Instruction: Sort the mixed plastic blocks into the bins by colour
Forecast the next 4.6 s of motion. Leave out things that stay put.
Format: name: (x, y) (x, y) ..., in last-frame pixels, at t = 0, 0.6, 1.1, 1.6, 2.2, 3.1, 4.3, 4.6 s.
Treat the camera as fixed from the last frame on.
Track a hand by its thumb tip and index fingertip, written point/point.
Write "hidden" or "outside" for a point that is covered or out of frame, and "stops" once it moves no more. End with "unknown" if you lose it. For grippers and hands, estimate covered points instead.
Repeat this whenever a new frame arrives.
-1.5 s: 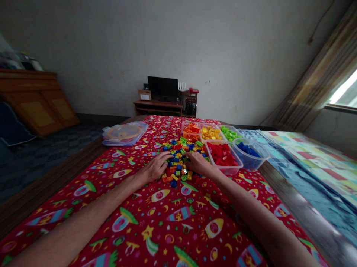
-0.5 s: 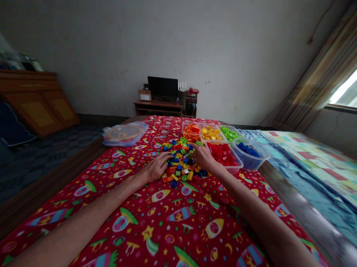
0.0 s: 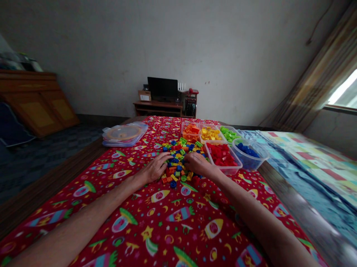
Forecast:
small blue block: hidden hidden hidden (183, 159) (252, 135) hidden hidden hidden
right hand: (187, 164)/(185, 163) (246, 138)/(244, 139) (184, 157)/(179, 158) (186, 162)/(182, 161) (249, 138)/(246, 135) (186, 166)/(176, 162) (194, 160)/(193, 165) (184, 176)/(182, 177)

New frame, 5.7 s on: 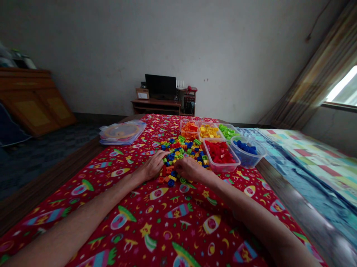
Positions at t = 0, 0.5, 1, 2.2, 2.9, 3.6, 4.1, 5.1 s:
right hand: (179, 170)/(175, 171) (175, 179)/(174, 176) (167, 165)/(164, 165) (244, 125)/(240, 128) (182, 163)/(177, 163) (183, 153)/(181, 153) (181, 153)/(181, 151) (208, 121)/(206, 124)

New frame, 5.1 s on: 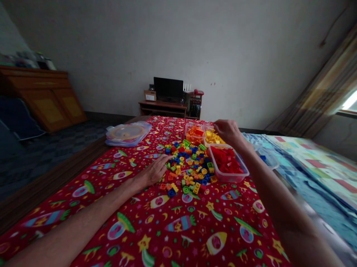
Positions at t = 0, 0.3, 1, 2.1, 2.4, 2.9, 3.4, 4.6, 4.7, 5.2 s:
small green block: hidden hidden hidden (159, 157) (160, 157) (174, 159) (225, 128) hidden hidden hidden
small green block: hidden hidden hidden hidden hidden hidden hidden (166, 160) (165, 160) (174, 160)
left hand: (166, 164)/(174, 158) (166, 165)/(175, 157) (163, 153)/(167, 147) (169, 158)/(171, 149) (169, 157)/(171, 151) (171, 158)/(170, 139) (166, 164)/(166, 154) (167, 163)/(172, 158) (165, 164)/(172, 158) (175, 163)/(174, 152)
right hand: (216, 126)/(213, 130) (189, 151)/(187, 154) (191, 158)/(184, 157) (187, 160)/(180, 158) (180, 162)/(175, 162) (174, 163)/(172, 164) (226, 132)/(224, 134) (181, 168)/(176, 165) (183, 167)/(176, 163) (179, 165)/(175, 159)

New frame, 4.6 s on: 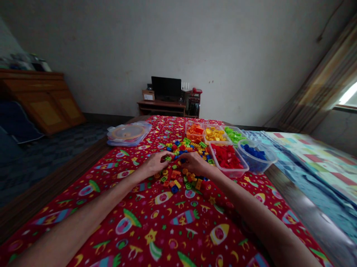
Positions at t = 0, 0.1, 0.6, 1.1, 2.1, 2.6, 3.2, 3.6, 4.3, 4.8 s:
pile of mixed plastic blocks: (183, 168) (183, 168) (183, 168) (183, 168) (183, 168) (183, 168) (188, 163) (187, 155) (192, 163) (194, 163)
small green block: (168, 158) (167, 158) (176, 158) (191, 149) hidden hidden hidden hidden hidden hidden
left hand: (168, 161)/(174, 156) (167, 162)/(174, 156) (177, 161)/(175, 150) (169, 156)/(172, 154) (165, 159)/(171, 160) (165, 159)/(171, 160) (162, 157)/(171, 153) (160, 154)/(166, 151) (181, 152)/(181, 141) (184, 142)/(186, 148)
right hand: (183, 165)/(178, 162) (184, 165)/(178, 161) (181, 162)/(177, 157) (190, 152)/(190, 155) unknown

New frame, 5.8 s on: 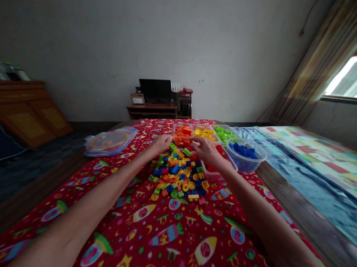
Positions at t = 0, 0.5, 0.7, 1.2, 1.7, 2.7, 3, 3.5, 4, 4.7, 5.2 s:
pile of mixed plastic blocks: (178, 174) (179, 177) (179, 179) (170, 182) stops
right hand: (193, 144)/(187, 140) (192, 146)/(187, 145) (189, 150)/(185, 153) (187, 157)/(182, 158) (182, 154)/(183, 154) (203, 130)/(200, 132) (187, 154)/(188, 160) (185, 163)/(180, 165) (185, 154)/(191, 159) (194, 128)/(195, 126) (174, 162)/(167, 159)

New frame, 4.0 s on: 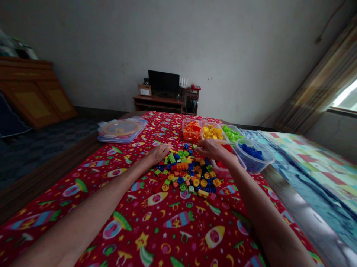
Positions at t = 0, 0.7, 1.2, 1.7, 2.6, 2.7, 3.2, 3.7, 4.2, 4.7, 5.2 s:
long green block: (172, 158) (172, 158) (173, 156) (180, 145) hidden hidden hidden hidden hidden hidden hidden
left hand: (171, 147)/(174, 151) (171, 149)/(175, 150) (174, 162)/(174, 156) (179, 146)/(177, 148) (173, 154)/(174, 151) (174, 154)/(175, 151) (178, 156)/(175, 155) (176, 157)/(174, 154) (174, 153)/(175, 154) (172, 152)/(174, 153) (171, 151)/(172, 153)
right hand: (197, 148)/(202, 154) (206, 125)/(207, 123) (185, 156)/(178, 152) (181, 151)/(178, 144) (230, 125)/(232, 123) (225, 126)/(224, 125) (191, 154)/(189, 157) (181, 168)/(180, 164) (188, 167)/(189, 164) (182, 152)/(180, 147) (184, 152)/(180, 151)

